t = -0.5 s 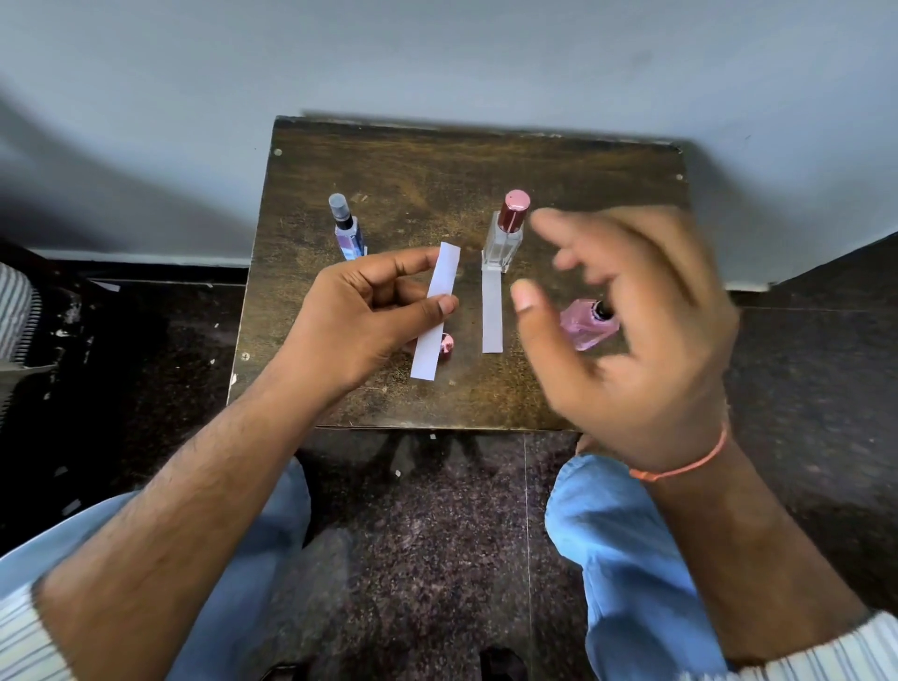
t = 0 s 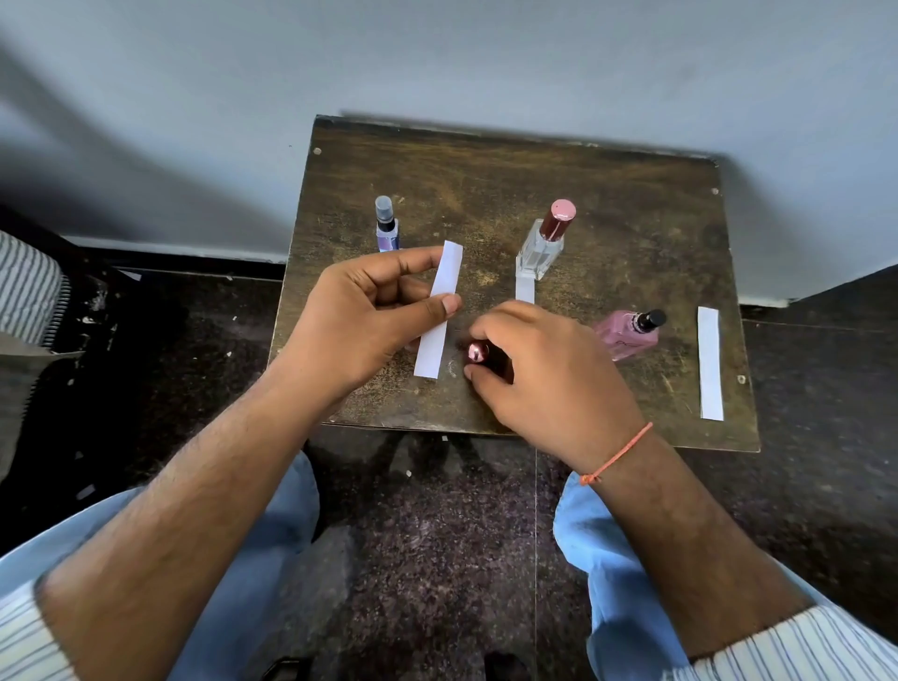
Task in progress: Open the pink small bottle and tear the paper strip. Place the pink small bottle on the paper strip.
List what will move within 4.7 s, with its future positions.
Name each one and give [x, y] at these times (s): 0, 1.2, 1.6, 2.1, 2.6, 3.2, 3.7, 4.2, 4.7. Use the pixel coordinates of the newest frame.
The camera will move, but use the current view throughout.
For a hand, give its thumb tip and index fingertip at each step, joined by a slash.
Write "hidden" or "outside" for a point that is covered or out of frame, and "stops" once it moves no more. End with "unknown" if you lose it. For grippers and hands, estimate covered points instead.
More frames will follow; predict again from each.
shiny pink bottle cap: [480, 352] [694, 314] [669, 319] [669, 336] stops
white paper strip: [438, 309] [505, 326] [501, 325] [499, 324] [523, 334] [638, 335] [704, 292] [650, 312] [644, 313]
left hand: [451, 306]/[450, 256] [498, 321]/[501, 275] [494, 320]/[497, 274] [495, 318]/[497, 270] [521, 326]/[524, 277] [594, 351]/[600, 268] [543, 297]/[547, 254] [519, 290]/[528, 250] [501, 286]/[506, 249]
right hand: [475, 360]/[475, 335] [675, 309]/[674, 278] [639, 320]/[638, 279] [618, 358]/[623, 265] [639, 326]/[650, 251] [620, 282]/[629, 281] [712, 262]/[706, 264] [638, 288]/[650, 269] [632, 284]/[646, 265]

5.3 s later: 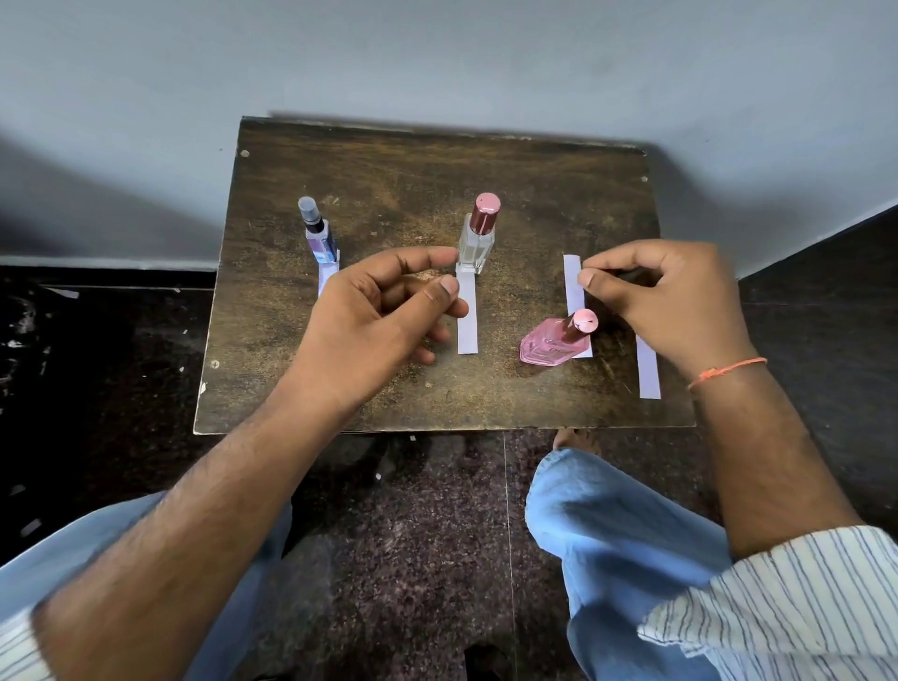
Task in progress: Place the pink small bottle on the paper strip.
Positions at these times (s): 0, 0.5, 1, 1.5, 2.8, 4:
small pink perfume bottle: [549, 343] [550, 342] [590, 277] [596, 240] [592, 240] [602, 245]
shiny pink bottle cap: [581, 324] [591, 326] [633, 242] [635, 201] [626, 209] [627, 211]
white paper strip: [647, 364] [647, 364] [647, 364] [647, 364] [647, 364] [664, 333]
left hand: [444, 289]/[455, 263] [531, 368]/[535, 317] [565, 340]/[560, 276] [558, 339]/[560, 283] [530, 344]/[532, 281] [528, 357]/[539, 302]
right hand: [586, 274]/[586, 263] [563, 380]/[569, 326] [597, 290]/[608, 253] [612, 252]/[615, 213] [605, 256]/[610, 216] [653, 345]/[648, 285]

